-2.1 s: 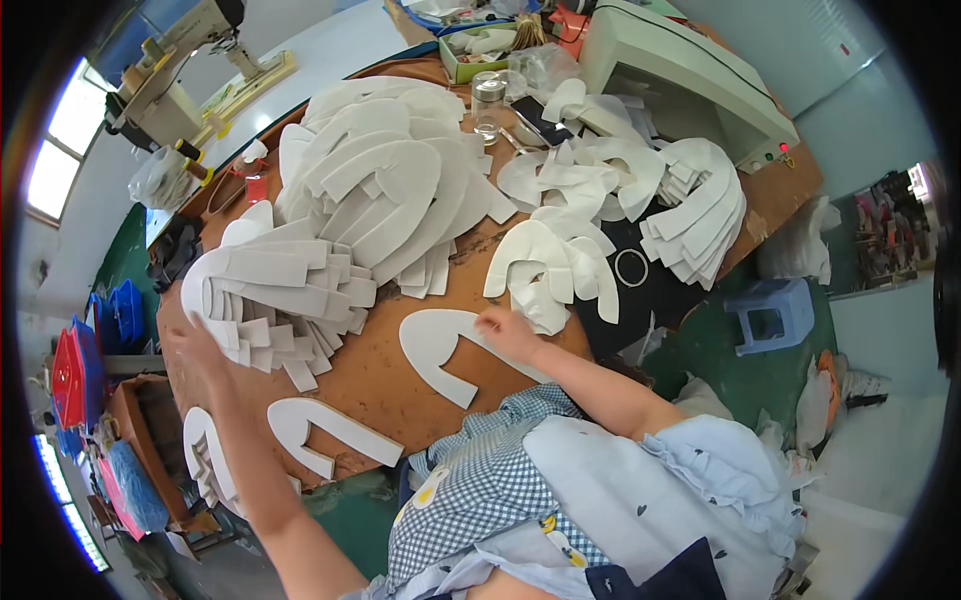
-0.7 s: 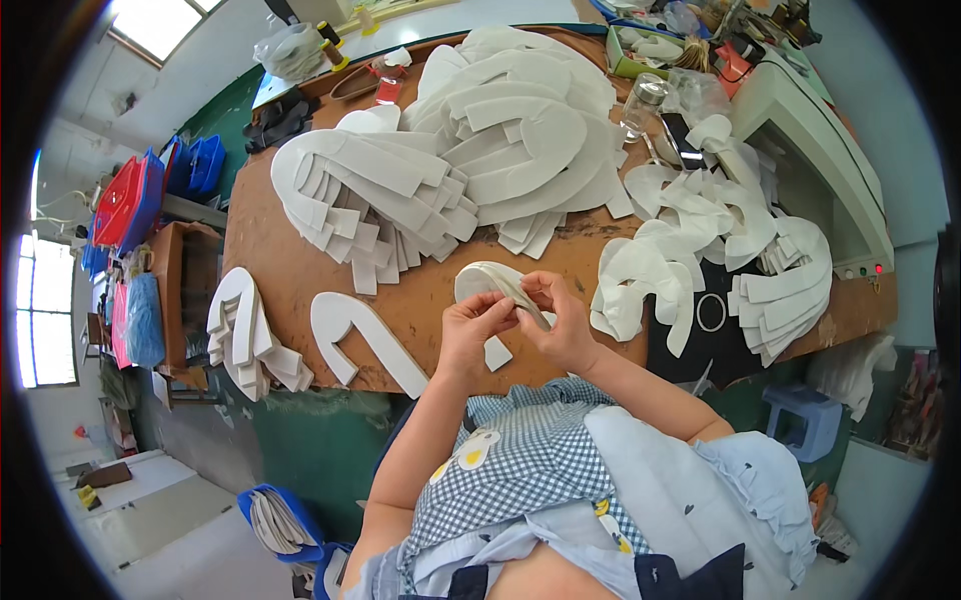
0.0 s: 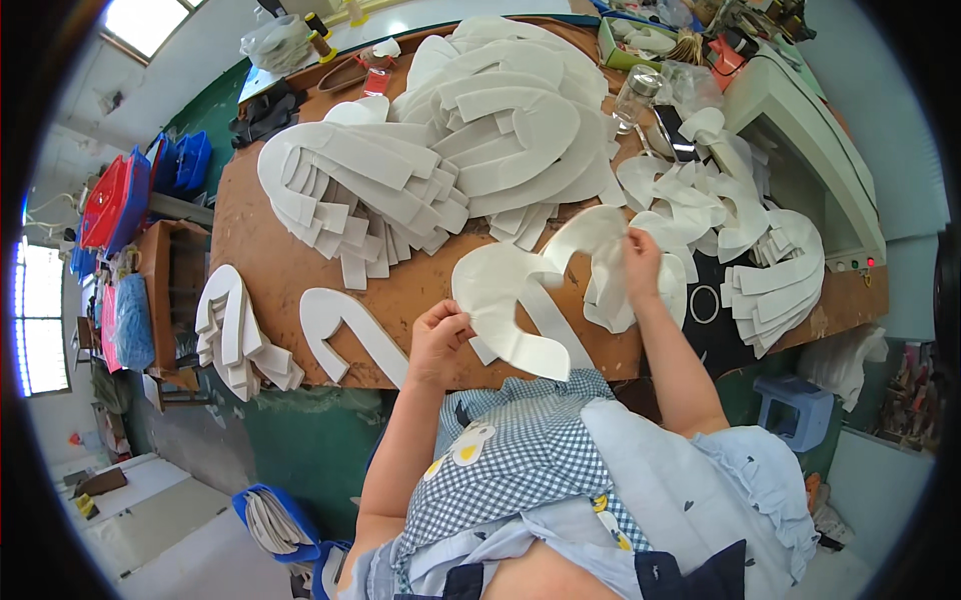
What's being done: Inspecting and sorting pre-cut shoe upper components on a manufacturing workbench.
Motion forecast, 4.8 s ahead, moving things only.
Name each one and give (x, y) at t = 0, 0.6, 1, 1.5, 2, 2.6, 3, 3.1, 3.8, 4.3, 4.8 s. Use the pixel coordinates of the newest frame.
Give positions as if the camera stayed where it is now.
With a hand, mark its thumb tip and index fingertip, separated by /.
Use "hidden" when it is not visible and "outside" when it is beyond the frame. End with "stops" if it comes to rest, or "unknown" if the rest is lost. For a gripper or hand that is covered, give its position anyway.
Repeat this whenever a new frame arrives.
thin white curved toe lining: (497, 292) (489, 306) (478, 283) (477, 283) (476, 283) (473, 285) (475, 281) (469, 278) (488, 276) (481, 272) (495, 280)
thin white curved toe lining: (592, 234) (615, 240) stops
left hand: (466, 313)/(466, 312) (468, 304)/(447, 291) (464, 302)/(463, 307) (463, 298)/(459, 307) (470, 312)/(464, 322) (472, 333)/(472, 342) (476, 324)/(463, 299) (496, 311)/(479, 273) (520, 324)/(513, 277) (511, 319)/(496, 273) (501, 304)/(479, 270)
right hand: (621, 242)/(625, 232) (510, 301)/(501, 294) (487, 271)/(495, 266) (484, 267)/(494, 263) (483, 266)/(493, 261) (482, 266)/(491, 260) (484, 265)/(492, 260) (486, 265)/(493, 258) (541, 295)/(547, 287) (511, 315)/(509, 275) (541, 325)/(546, 297)

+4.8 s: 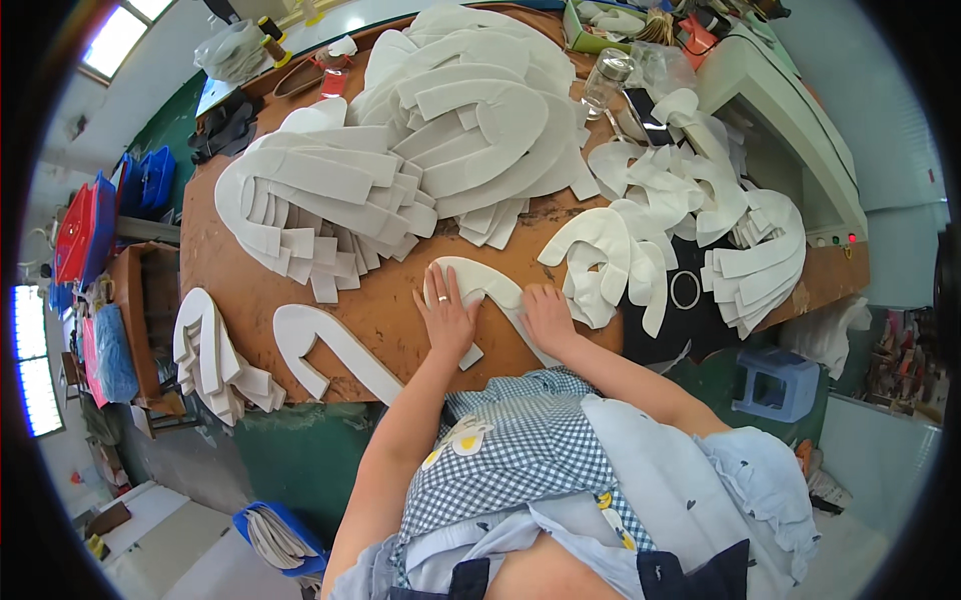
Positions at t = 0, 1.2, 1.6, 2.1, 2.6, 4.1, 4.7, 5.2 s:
thin white curved toe lining: (471, 279) (443, 285) (439, 287) (431, 278) (295, 314) (379, 300) stops
white U-shaped shoe upper: (466, 276) (441, 284) (438, 286) (459, 282) (479, 269) (474, 294) (488, 302) (287, 252)
left hand: (479, 303)/(454, 269) (488, 314)/(478, 295) (473, 309)/(469, 299) (362, 313)/(368, 306) (319, 313)/(323, 311) (464, 312)/(448, 301) (499, 318)/(496, 302) (273, 266)/(266, 254)
right hand: (522, 321)/(525, 293) (492, 301)/(490, 293) (482, 305)/(479, 297) (523, 292)/(522, 282) (531, 280)/(538, 266) (511, 290)/(500, 279) (508, 276)/(510, 281) (543, 310)/(536, 298)

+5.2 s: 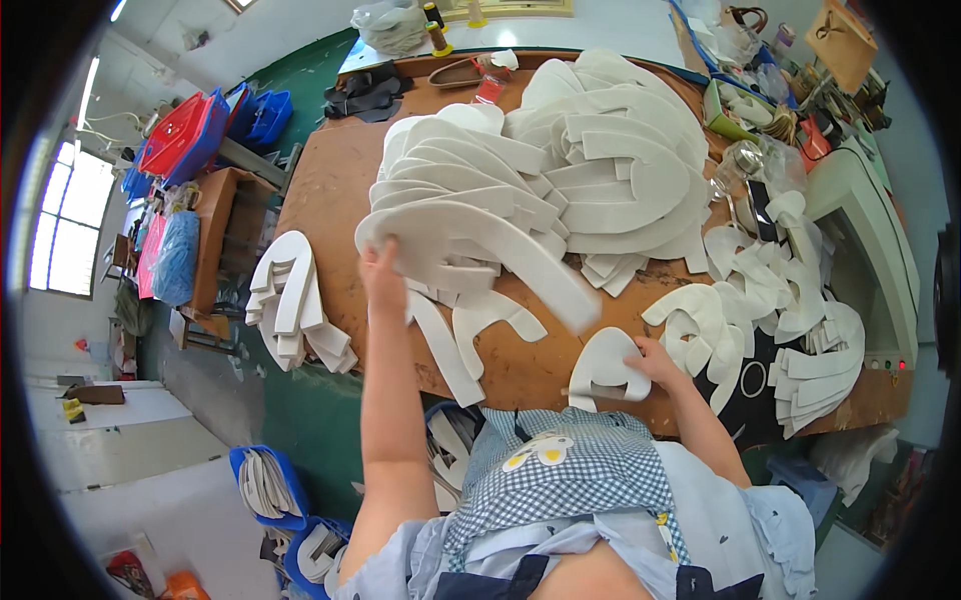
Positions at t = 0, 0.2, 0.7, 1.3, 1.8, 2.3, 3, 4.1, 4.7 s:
thin white curved toe lining: (483, 310) (483, 310) (483, 310) (471, 287) (471, 273) (560, 327) (563, 318) stops
white U-shaped shoe upper: (425, 232) (399, 214) (389, 185) stops
white U-shaped shoe upper: (608, 354) (608, 353) (607, 358) (597, 339) (569, 308) stops
large fanned pile of white uppers: (461, 195) (461, 195) (447, 168) stops
left hand: (398, 240)/(393, 227) (388, 240)/(350, 238) (452, 210)/(389, 204) (458, 291)/(420, 274) (443, 275)/(442, 274) (536, 324)/(535, 318) (547, 332)/(538, 341) (539, 352)/(535, 360) (575, 349)/(580, 312)
right hand: (626, 363)/(622, 350) (624, 361)/(625, 351) (624, 363)/(631, 354) (613, 347)/(623, 347) (579, 350)/(589, 317) (591, 326)/(583, 323) (582, 310)/(589, 312) (581, 308)/(589, 307) (589, 314)/(596, 313)

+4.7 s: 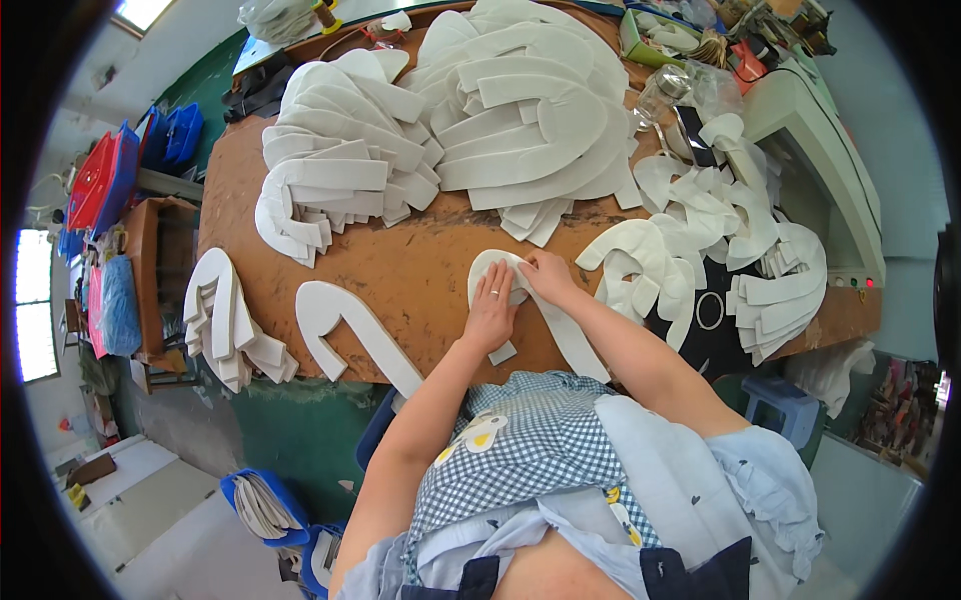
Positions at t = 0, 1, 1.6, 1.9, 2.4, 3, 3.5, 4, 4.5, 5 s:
thin white curved toe lining: (491, 271) (498, 274) (499, 272) (478, 276) (479, 270) (470, 278) (464, 280) (357, 252) (510, 277) (553, 276)
white U-shaped shoe upper: (488, 267) (488, 267) (495, 269) (476, 276) (480, 272) (470, 280) (464, 282) (516, 245) (477, 301) (508, 306)
left hand: (511, 308)/(508, 268) (514, 330)/(495, 287) (515, 333)/(495, 290) (528, 321)/(520, 293) (514, 305)/(505, 288) (502, 296)/(499, 290) (497, 297)/(496, 292) (305, 296)/(312, 288) (529, 327)/(525, 312) (488, 314)/(469, 301)
right hand: (519, 268)/(527, 266) (525, 328)/(529, 283) (553, 308)/(565, 298) (538, 305)/(538, 297) (519, 294)/(520, 272) (516, 292)/(521, 267) (516, 292)/(518, 270) (567, 295)/(571, 280) (535, 284)/(527, 275) (578, 283)/(574, 276)

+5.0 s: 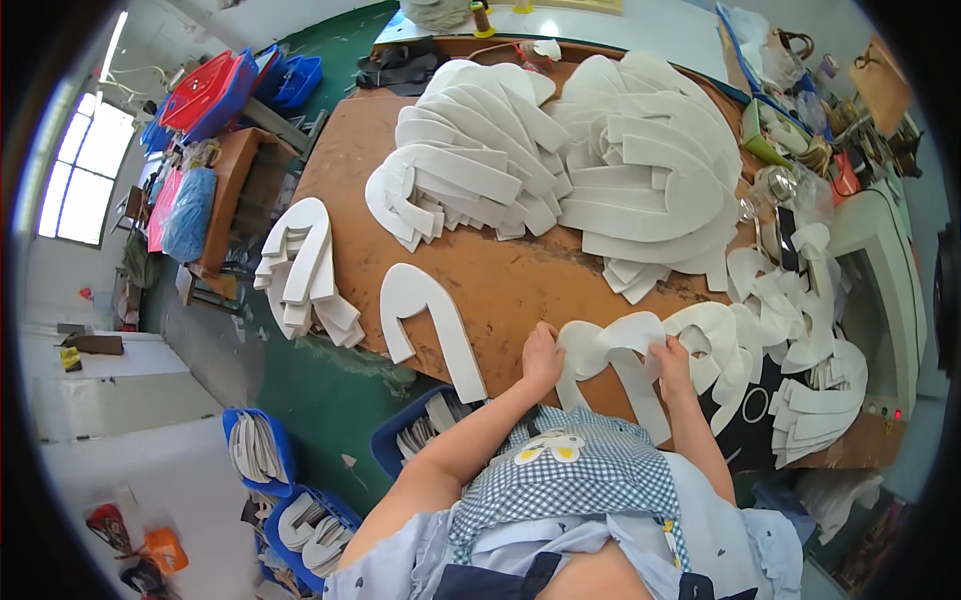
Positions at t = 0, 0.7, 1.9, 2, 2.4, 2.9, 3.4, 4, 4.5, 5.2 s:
thin white curved toe lining: (631, 333) (616, 336) (610, 327) (591, 334) (552, 309) (554, 308) (554, 307) (549, 309) (548, 309) (557, 303)
white U-shaped shoe upper: (586, 348) (380, 168) (403, 170) stops
small stack of white U-shaped uppers: (410, 289) (410, 289) (559, 308) stops
left hand: (562, 350)/(550, 332) (351, 168)/(336, 168) (536, 318)/(513, 304) (542, 317)/(537, 312) (536, 322)/(531, 330) (535, 312)/(525, 321) (535, 310)/(524, 323) (529, 345)/(525, 353) (526, 350)/(523, 359) (577, 361)/(576, 309)
right hand: (652, 346)/(650, 338) (639, 351)/(639, 341) (630, 331)/(627, 319) (615, 336)/(609, 326) (574, 308)/(578, 310) (575, 298)/(581, 299) (578, 298)/(582, 301) (572, 300)/(580, 300) (569, 302)/(578, 300) (599, 329)/(608, 321)

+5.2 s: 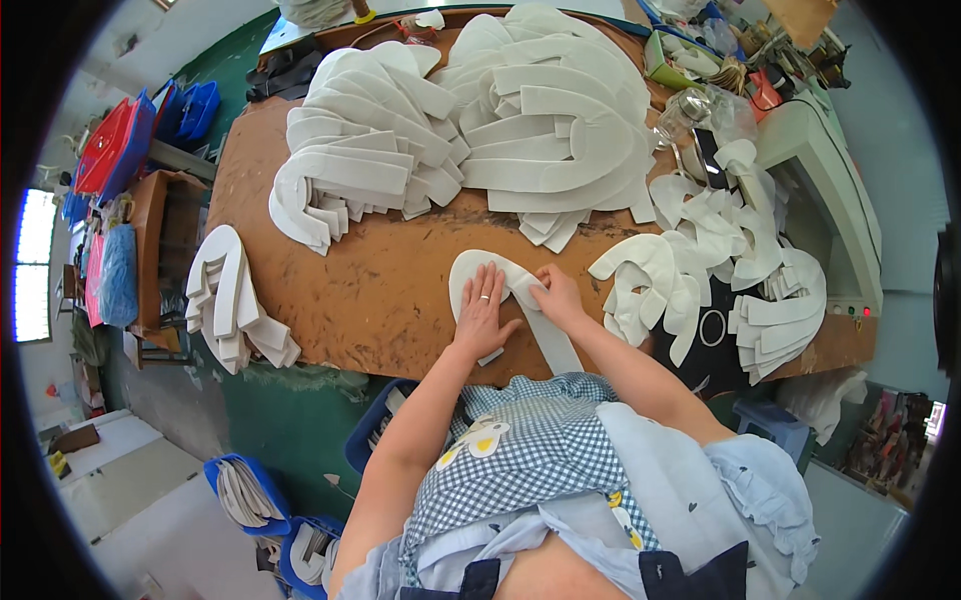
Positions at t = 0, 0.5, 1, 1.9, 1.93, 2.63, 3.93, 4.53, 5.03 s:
thin white curved toe lining: (480, 270) (482, 269) (483, 268) (481, 270) (481, 270) (491, 272) (472, 280) (465, 286) hidden
small stack of white U-shaped uppers: (476, 270) (476, 270) (476, 270) (476, 270) (476, 270) (476, 270) (476, 270) (462, 291) (523, 252)
white U-shaped shoe upper: hidden hidden hidden hidden hidden hidden (472, 281) (465, 288) (353, 284)
left hand: (515, 323)/(501, 271) (516, 327)/(513, 276) (515, 305)/(502, 262) (518, 320)/(511, 277) (515, 320)/(509, 277) (493, 295)/(475, 255) (526, 299)/(514, 303) (512, 307)/(509, 307) (332, 300)/(336, 294)
right hand: (530, 286)/(538, 276) (538, 292)/(545, 282) (529, 293)/(531, 270) (526, 349)/(529, 301) (527, 349)/(531, 301) (544, 326)/(544, 311) (538, 321)/(532, 308) (529, 303)/(531, 294) (579, 273)/(574, 260)

